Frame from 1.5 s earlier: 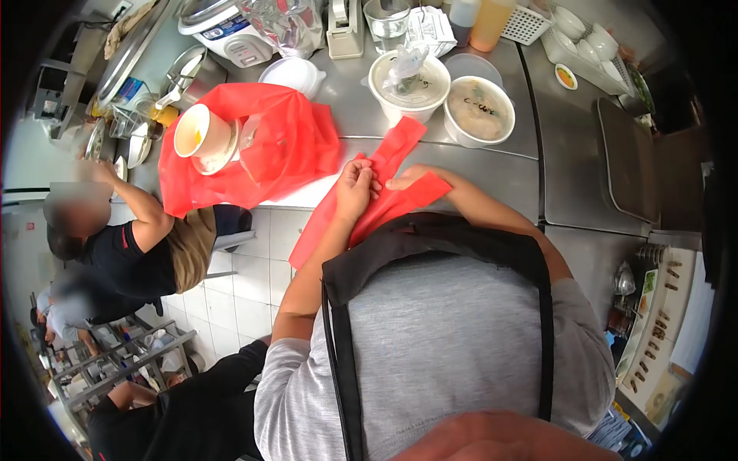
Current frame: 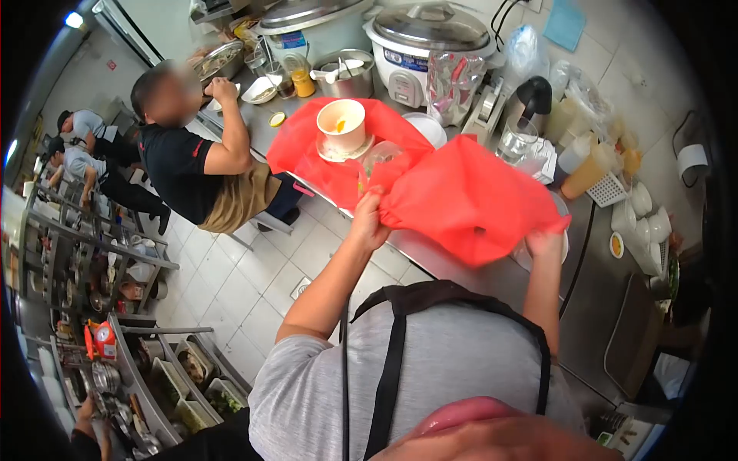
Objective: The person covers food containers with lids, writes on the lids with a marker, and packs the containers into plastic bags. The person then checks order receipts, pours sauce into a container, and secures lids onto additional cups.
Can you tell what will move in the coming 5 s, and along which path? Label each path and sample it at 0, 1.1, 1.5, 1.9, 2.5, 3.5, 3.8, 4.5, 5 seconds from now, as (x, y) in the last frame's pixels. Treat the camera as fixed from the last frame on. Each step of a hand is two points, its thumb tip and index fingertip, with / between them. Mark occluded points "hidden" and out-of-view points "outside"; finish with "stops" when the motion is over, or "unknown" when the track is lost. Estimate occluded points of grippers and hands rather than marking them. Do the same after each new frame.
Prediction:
red tote bag: (473, 202) (480, 231) (435, 231) (458, 236) (473, 240) (471, 258) (468, 253) (484, 248) (454, 221)
lidded white tub with attached sauce packet: (507, 191) (507, 191) (507, 191) (507, 191) (507, 191) (507, 191) (504, 193) (496, 174) (483, 228)
left hand: (388, 198)/(390, 190) (423, 254)/(432, 235) (345, 186)/(346, 180) (384, 212)/(388, 203) (418, 204)/(434, 203) (444, 254)/(447, 245) (443, 263)/(447, 244) (440, 218)/(441, 213) (441, 188)/(446, 187)
right hand: (544, 201)/(531, 190) (539, 209)/(539, 203) (516, 253)/(511, 242) (529, 228)/(527, 224) (460, 274)/(461, 261) (520, 212)/(499, 221) (510, 208)/(502, 208) (519, 204)/(508, 197) (503, 246)/(499, 230)

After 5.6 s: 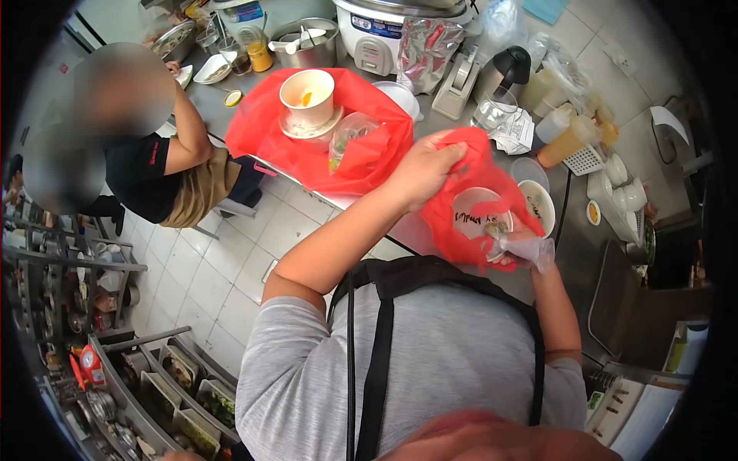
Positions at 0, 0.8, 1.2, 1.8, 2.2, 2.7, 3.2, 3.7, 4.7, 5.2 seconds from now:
red tote bag: (464, 202) (480, 198) (464, 206) (474, 207) (475, 206) (471, 222) (476, 215) (475, 221) stops
lidded white tub with attached sauce packet: (481, 217) (522, 217) (502, 216) (521, 228) (516, 230) (510, 232) (513, 230) (518, 231) (518, 225) (523, 227)
left hand: (469, 144)/(476, 148) (448, 123)/(473, 137) (438, 212)/(439, 201) (428, 188)/(421, 184) (540, 290)/(552, 271) (459, 231)/(460, 216) (438, 222)/(446, 201) (452, 254)/(458, 246) (481, 220)/(483, 212) (465, 241)/(470, 226)
right hand: (494, 243)/(491, 214) (454, 217)/(455, 207) (455, 235)/(454, 219) (465, 229)/(462, 217) (469, 234)/(468, 220) (470, 244)/(471, 236) (478, 246)/(481, 237) (484, 248)/(487, 240) (478, 242)/(480, 236) (483, 245)/(486, 235)

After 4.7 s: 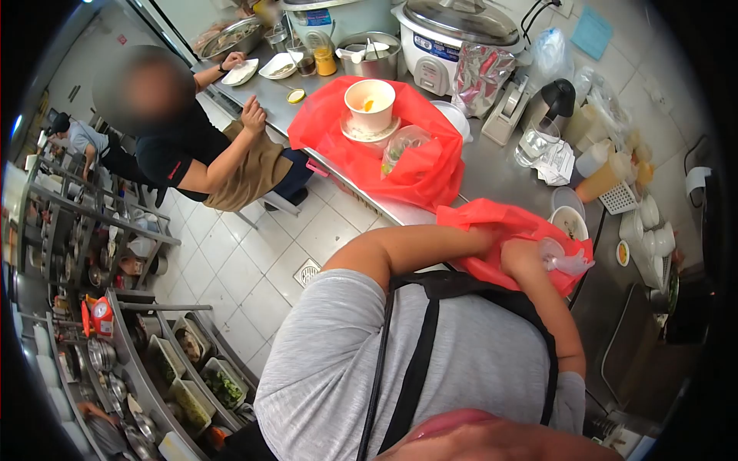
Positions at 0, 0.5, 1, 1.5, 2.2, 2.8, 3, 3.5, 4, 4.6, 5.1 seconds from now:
red tote bag: (507, 240) (507, 242) (509, 247) (507, 260) (514, 258) (518, 259) (515, 261) (515, 261) (514, 260) (528, 250) (512, 249)
lidded white tub with attached sauce packet: (549, 254) (553, 256) (539, 258) (544, 270) (547, 270) (563, 272) (542, 273) stops
left hand: (514, 239)/(518, 233) (497, 259)/(503, 246) (488, 266)/(497, 248) (489, 275)/(500, 260) (494, 273)/(501, 263) (502, 272)/(507, 266) (500, 269)/(504, 264) (491, 267)/(493, 265) (489, 267)/(490, 260) (509, 219)/(514, 185) (479, 213)/(474, 196)
right hand: (509, 262)/(512, 257) (513, 267)/(518, 258) (495, 263)/(498, 263) (494, 261)/(498, 261) (498, 259)/(502, 257) (519, 273)/(524, 266) (525, 281)/(522, 264) (541, 246)/(540, 243) (548, 241)/(548, 238) (583, 253)/(579, 251) (577, 249)/(575, 245)

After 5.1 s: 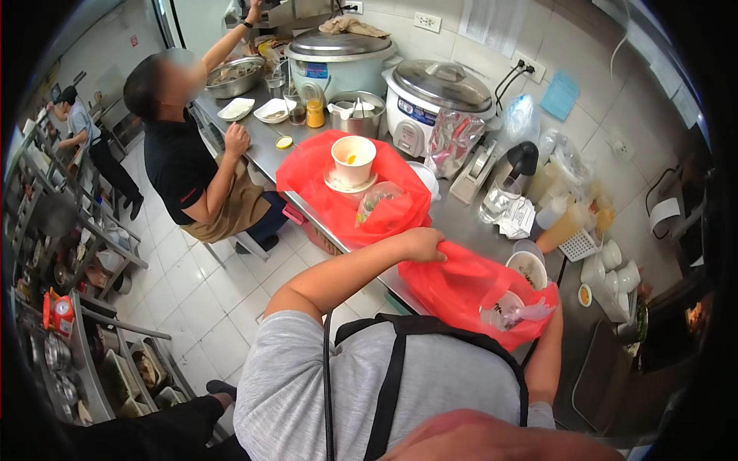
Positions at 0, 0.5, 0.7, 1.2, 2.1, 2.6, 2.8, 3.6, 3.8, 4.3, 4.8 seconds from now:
red tote bag: (473, 290) (470, 294) (461, 299) (445, 291) (456, 286) (464, 290) (460, 286) (494, 285) (501, 285) (496, 278) (512, 268)
lidded white tub of brown food: (526, 271) (547, 244) (494, 266) (460, 283) (448, 296) (465, 278) stops
left hand: (442, 259)/(439, 245) (443, 245)/(440, 244) (453, 235)/(449, 237) (456, 232)/(454, 233) (460, 232)/(468, 227) (497, 209)/(497, 193) (497, 207)/(501, 196) (491, 234)/(487, 239) (493, 239)/(492, 241) (482, 220)/(481, 222) (473, 196)/(469, 198)
right hand: (537, 293)/(535, 290) (571, 260)/(572, 245) (527, 261)/(525, 246) (491, 268)/(484, 257) (463, 268)/(456, 256) (461, 273)/(454, 269) (466, 269)/(461, 264) (512, 324)/(514, 314) (522, 320)/(522, 314) (508, 318)/(505, 313) (515, 250)/(505, 235)

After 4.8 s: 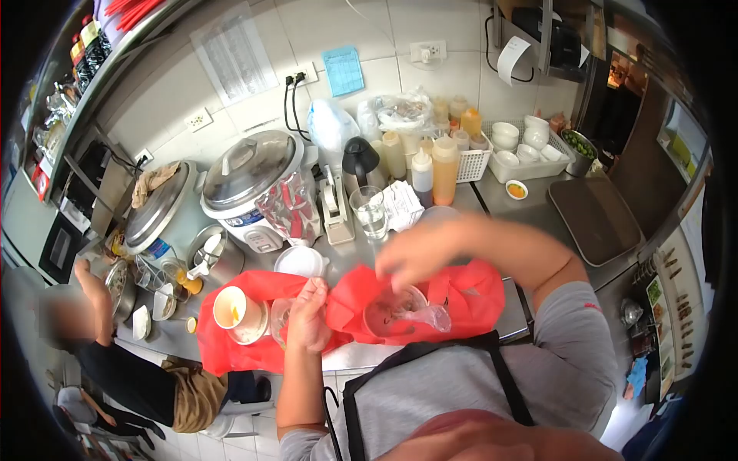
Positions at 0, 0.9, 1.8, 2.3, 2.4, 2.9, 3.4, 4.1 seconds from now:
red tote bag: (415, 302) (424, 287) (410, 301) (430, 305) (434, 304) (421, 297) (407, 296) (470, 298)
lidded white tub with attached sauce packet: (455, 310) (438, 294) (438, 294) (459, 295) (462, 294) (451, 288) (428, 289) hidden
left hand: (322, 288)/(321, 289) (389, 328)/(368, 289) (339, 310)/(338, 300) (359, 302)/(360, 292) (363, 304)/(369, 286) (359, 307)/(359, 288) (353, 304)/(358, 285) (465, 261)/(459, 258)
right hand: (401, 289)/(383, 279) outside (451, 290)/(454, 278) (512, 331)/(516, 313) (523, 333)/(520, 312) (516, 302)/(505, 292) (490, 298)/(477, 289) (486, 253)/(491, 258)

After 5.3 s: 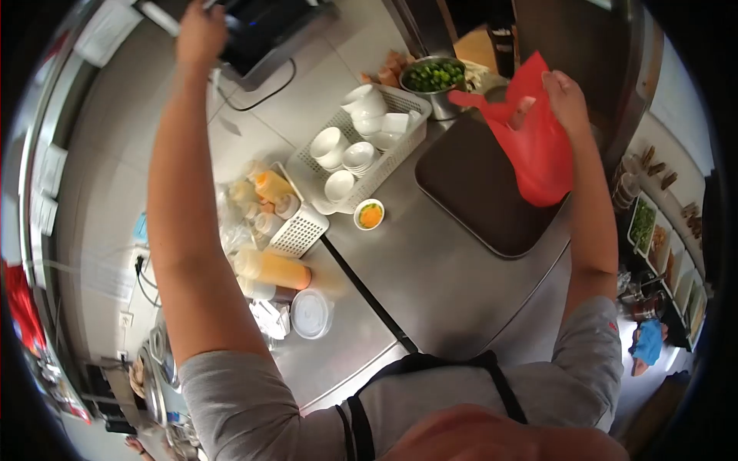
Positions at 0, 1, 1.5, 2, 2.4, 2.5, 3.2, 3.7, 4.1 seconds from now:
red tote bag: (533, 138) (520, 168) (520, 168) (520, 168) (520, 168) (520, 168) hidden hidden hidden
white order receipt: (161, 16) (203, 206) (205, 415) (86, 110) hidden hidden hidden hidden hidden
white order receipt: hidden hidden (183, 381) (171, 423) outside outside outside hidden hidden
left hand: (221, 6)/(211, 6) (205, 243)/(203, 235) (165, 385)/(180, 372) (177, 440)/(175, 433) outside outside outside unknown
right hand: (545, 72)/(549, 84) (229, 220)/(239, 203) (198, 407)/(187, 397) (89, 86)/(73, 66) (85, 90)/(80, 69) (72, 131)/(67, 102) outside unknown

